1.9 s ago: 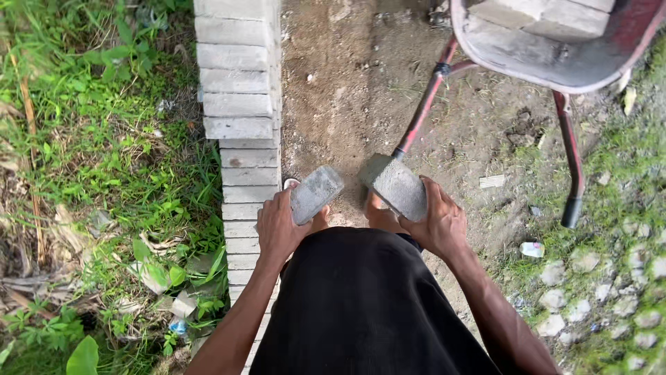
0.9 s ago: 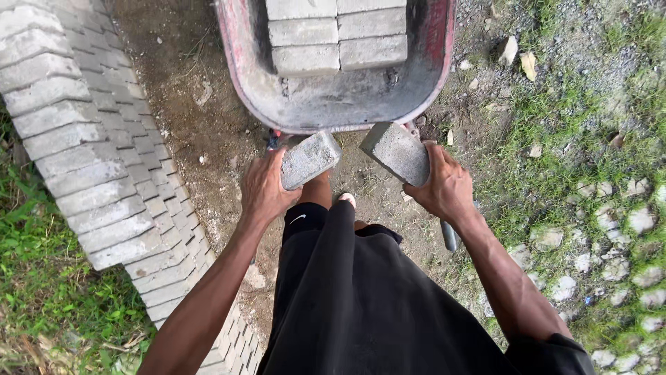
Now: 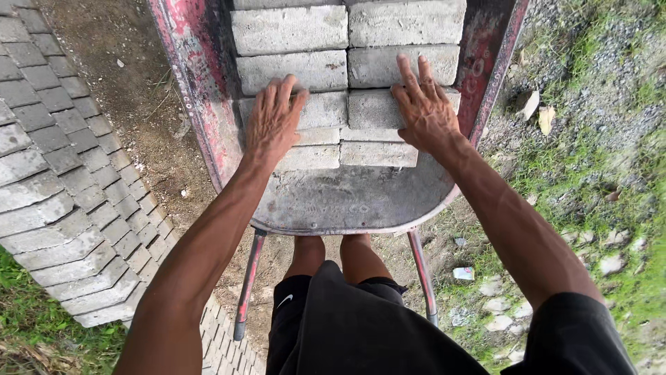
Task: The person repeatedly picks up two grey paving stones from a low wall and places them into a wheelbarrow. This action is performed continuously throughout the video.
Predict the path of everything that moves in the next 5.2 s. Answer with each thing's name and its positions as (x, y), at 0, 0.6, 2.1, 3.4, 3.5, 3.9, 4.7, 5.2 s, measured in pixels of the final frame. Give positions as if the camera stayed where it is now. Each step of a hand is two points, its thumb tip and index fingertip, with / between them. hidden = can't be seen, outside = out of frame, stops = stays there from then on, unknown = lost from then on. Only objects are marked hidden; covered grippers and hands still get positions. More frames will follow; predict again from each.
grey paving stone: (401, 108) (389, 98) stops
grey paving stone: (102, 295) (102, 295) (102, 295) (102, 295) (102, 295) (115, 313) (129, 326) (121, 346)
grey paving stone: (87, 281) (87, 281) (87, 281) (87, 281) (87, 281) (87, 281) (94, 307) (101, 316)
left hand: (297, 137)/(304, 89) (297, 180)/(274, 150) outside (63, 338)/(56, 334) (80, 320)/(75, 318) (91, 337)/(90, 329) (93, 321)/(74, 318) (109, 316)/(98, 308)
right hand: (419, 119)/(396, 91) (340, 171)/(340, 131) outside (81, 367)/(70, 353) (95, 346)/(86, 331) (114, 330)/(90, 321) (135, 343)/(120, 325) (128, 364)/(118, 347)

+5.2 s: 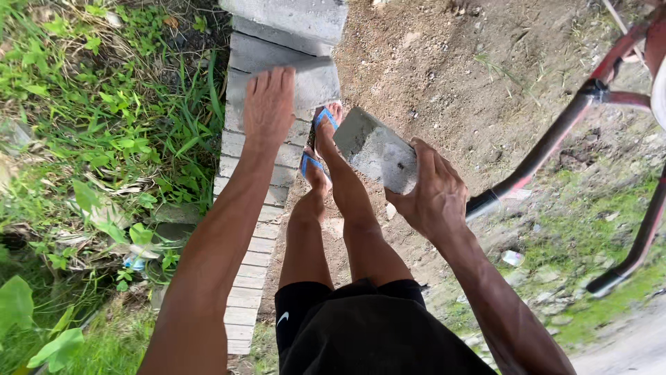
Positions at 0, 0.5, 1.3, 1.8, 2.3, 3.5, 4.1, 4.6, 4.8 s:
grey paving stone: (377, 150) (493, 321) outside outside outside outside stops
grey paving stone: (286, 85) (374, 294) outside outside outside outside stops
left hand: (285, 98)/(289, 69) (358, 340)/(340, 291) outside outside outside outside outside (433, 374)/(379, 344) (339, 223)/(298, 193)
right hand: (389, 185)/(416, 144) outside/(543, 355) outside outside outside outside outside (492, 306)/(490, 278) (428, 196)/(428, 150)

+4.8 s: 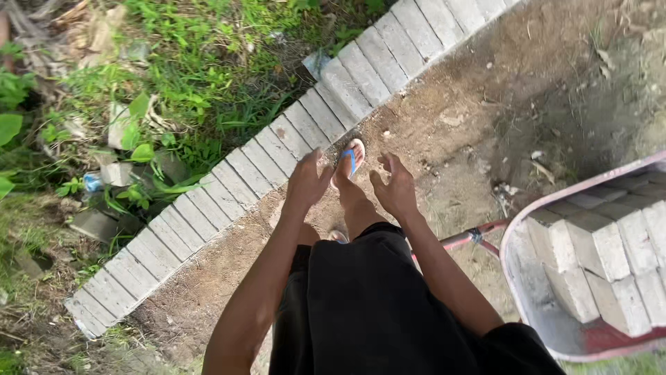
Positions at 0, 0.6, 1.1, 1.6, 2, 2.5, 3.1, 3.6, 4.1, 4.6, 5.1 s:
grey paving stone: (346, 89) (346, 89) (344, 105) (369, 122) (389, 124) (410, 163) (442, 317) outside (576, 362) (588, 312) (586, 309)
grey paving stone: (363, 74) (363, 74) (363, 74) (354, 80) (353, 87) (349, 110) (413, 264) (480, 341) (565, 296) (564, 255) (564, 256)
left hand: (329, 163)/(318, 144) (329, 72)/(325, 61) (331, 59)/(324, 50) (340, 69)/(327, 59) (350, 102)/(367, 77) (336, 123)/(354, 98) (387, 270)/(416, 244) (462, 346)/(493, 323) (548, 303)/(585, 295) (555, 257)/(594, 258) (586, 296)/(607, 280)
right hand: (372, 171)/(381, 153) (358, 112)/(369, 95) (341, 102)/(341, 89) (372, 137)/(392, 115) (390, 135)/(412, 120) (406, 172)/(433, 168) (428, 344)/(454, 348) outside outside (593, 324)/(622, 306) (632, 317)/(644, 306)

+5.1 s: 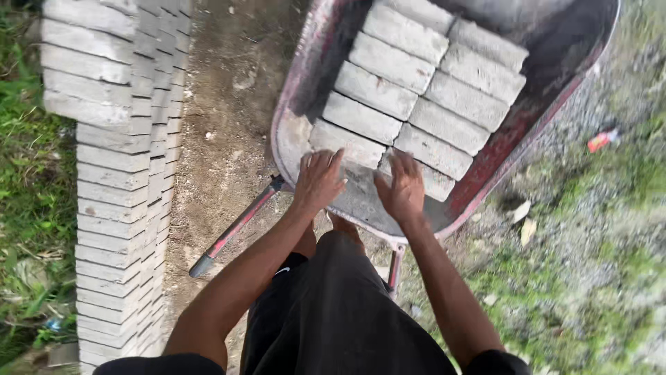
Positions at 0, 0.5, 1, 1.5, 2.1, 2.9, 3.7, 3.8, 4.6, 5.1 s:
grey paving stone: (87, 108) (87, 108) (87, 108) (87, 108) (87, 108) (87, 108) (88, 124) (95, 133) (113, 151) (142, 218)
grey paving stone: (86, 87) (86, 87) (86, 87) (86, 87) (86, 87) (86, 87) (91, 97) (92, 99) (94, 118) (123, 176)
left hand: (342, 180)/(341, 151) (192, 274)/(180, 261) outside outside/(21, 360) outside (45, 93)/(43, 92) unknown
right hand: (374, 174)/(385, 152) (208, 266)/(214, 264) (94, 362)/(105, 356) (41, 322)/(56, 320) outside (42, 111)/(49, 94) (84, 133)/(72, 111) (93, 144)/(90, 117) (103, 172)/(120, 147) (125, 249)/(152, 230)

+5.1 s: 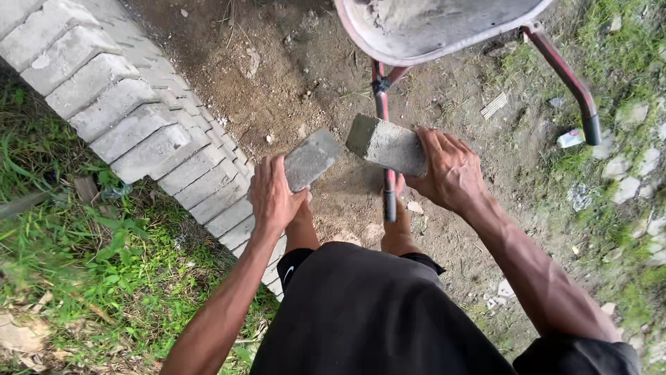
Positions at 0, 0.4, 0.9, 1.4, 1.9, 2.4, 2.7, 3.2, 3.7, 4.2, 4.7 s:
grey paving stone: (388, 145) (529, 117) (607, 8) outside outside outside stops
grey paving stone: (311, 159) (434, 140) (485, 58) outside outside outside stops
left hand: (305, 192)/(283, 156) (434, 168)/(416, 128) (489, 88)/(473, 43) outside outside outside outside (407, 228)/(376, 233) (399, 327)/(374, 336) (317, 285)/(292, 285) (173, 210)/(163, 212)
right hand: (405, 178)/(417, 134) (544, 144)/(561, 96) (624, 43)/outside outside outside outside outside (417, 188)/(412, 187) (375, 301)/(365, 301) (299, 265)/(281, 259) (156, 171)/(137, 157)

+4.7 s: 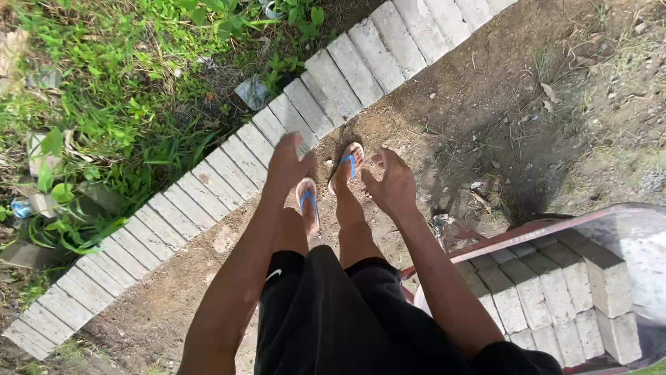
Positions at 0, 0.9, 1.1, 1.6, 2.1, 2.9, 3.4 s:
grey paving stone: (333, 84) (324, 76) (325, 80) (363, 97) (391, 111) (582, 240) outside
grey paving stone: (355, 70) (355, 70) (355, 70) (355, 70) (346, 86) (473, 156) (656, 253)
left hand: (309, 151)/(301, 133) (278, 90)/(282, 73) (272, 72)/(279, 56) (328, 60)/(329, 37) (348, 83)/(358, 68) (473, 165)/(501, 133) (658, 259)/outside
right hand: (365, 171)/(375, 151) (317, 110)/(326, 72) (321, 111)/(328, 78) (357, 115)/(386, 93) (389, 133)/(414, 114) (566, 267)/(621, 256) outside

